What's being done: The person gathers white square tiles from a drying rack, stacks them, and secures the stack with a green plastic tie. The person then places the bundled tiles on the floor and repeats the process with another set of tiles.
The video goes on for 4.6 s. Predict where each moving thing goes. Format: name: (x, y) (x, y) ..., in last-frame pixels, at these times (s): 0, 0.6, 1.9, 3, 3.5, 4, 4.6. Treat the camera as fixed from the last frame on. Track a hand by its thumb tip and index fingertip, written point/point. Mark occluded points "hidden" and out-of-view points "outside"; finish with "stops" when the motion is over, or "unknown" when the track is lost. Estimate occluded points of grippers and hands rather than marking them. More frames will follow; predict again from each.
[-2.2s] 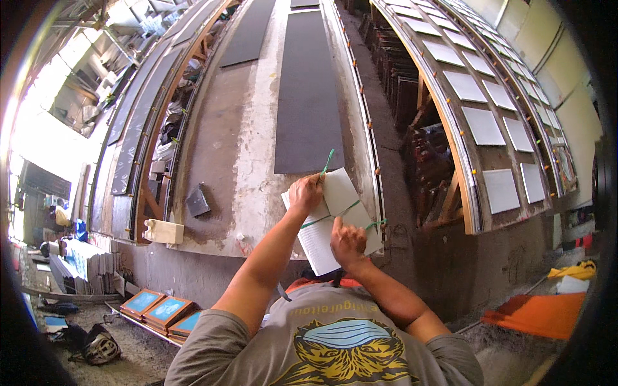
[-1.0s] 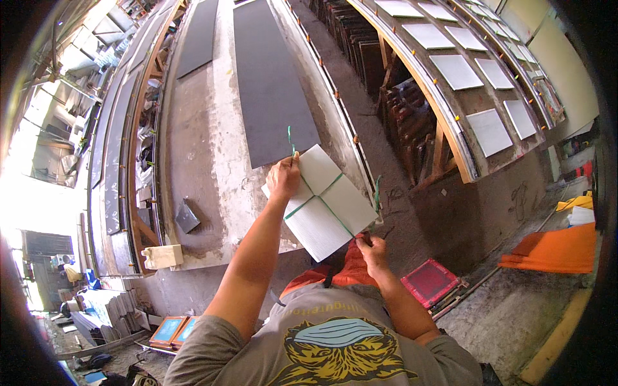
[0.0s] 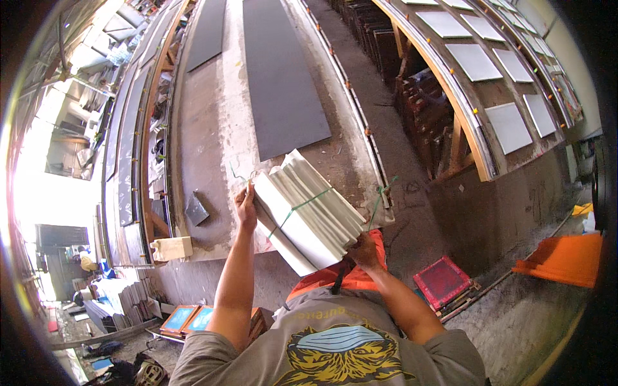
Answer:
stack of white tiles: (303, 212) (282, 233) (267, 204) (284, 196) (293, 189) stops
green plastic tie: (293, 209) (279, 231) (255, 177) (317, 153) (319, 144) (313, 170) (313, 162)
left hand: (249, 184)/(257, 191) (242, 215)/(250, 207) (245, 197)/(250, 205) (320, 166)/(316, 175) (325, 152)/(329, 151) (309, 183)/(304, 174) (310, 177)/(307, 172)
right hand: (344, 247)/(349, 233) (348, 246)/(332, 244) (312, 202)/(307, 194) (330, 152)/(336, 146) (315, 182)/(314, 170) (315, 164)/(323, 165) (292, 186)/(281, 164)

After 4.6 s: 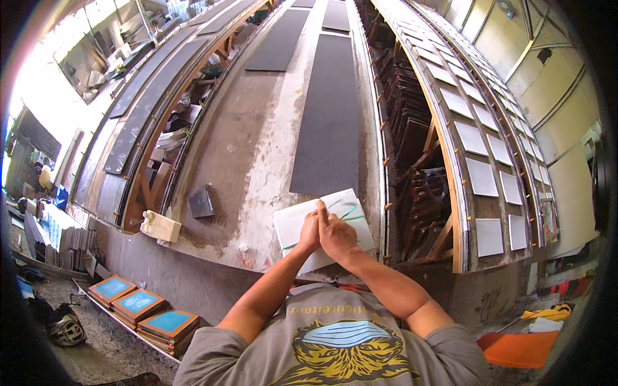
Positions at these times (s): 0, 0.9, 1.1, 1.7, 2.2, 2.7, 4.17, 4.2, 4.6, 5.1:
green plastic tie: (344, 213) (342, 214) (342, 214) (329, 221) (330, 221) (330, 221) (330, 229) stops
left hand: (332, 224)/(329, 219) (329, 217)/(327, 212) (328, 216)/(328, 215) (331, 215)/(334, 218) (331, 216)/(333, 220) (321, 211)/(329, 222) (320, 223)/(321, 233) (320, 223)/(321, 234) (319, 220)/(322, 230) (266, 192)/(254, 197)
right hand: (323, 226)/(324, 205) (307, 214)/(305, 200) (305, 209)/(305, 195) (340, 225)/(347, 225) (346, 216)/(348, 215) (358, 194)/(353, 201) (343, 234)/(337, 229) (344, 236)/(337, 231) (340, 240)/(337, 233) (338, 240)/(335, 231)

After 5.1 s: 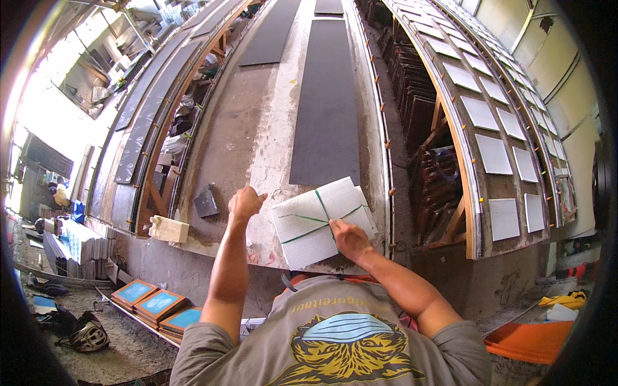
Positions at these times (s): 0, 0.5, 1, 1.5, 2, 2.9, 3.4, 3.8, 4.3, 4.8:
left hand: (263, 187)/(253, 193) (325, 229)/(317, 227) (328, 217)/(323, 217) (329, 215)/(324, 217) (333, 219)/(328, 217) (332, 221)/(325, 220) (333, 216)/(328, 221) (332, 216)/(327, 220) (329, 225)/(321, 215) (327, 222)/(314, 218)
right hand: (338, 231)/(336, 222) (338, 230)/(334, 222) (339, 230)/(333, 223) (348, 230)/(336, 219) (350, 222)/(344, 208) (312, 194)/(310, 184) (326, 198)/(333, 174) (332, 220)/(329, 208) (332, 214)/(336, 210) (339, 221)/(335, 218)

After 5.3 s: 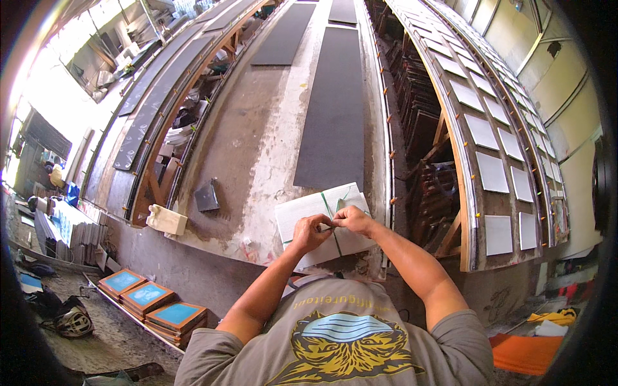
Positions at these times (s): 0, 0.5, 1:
right hand: (332, 223)/(333, 226) (338, 221)/(342, 220) (342, 213)/(350, 210)

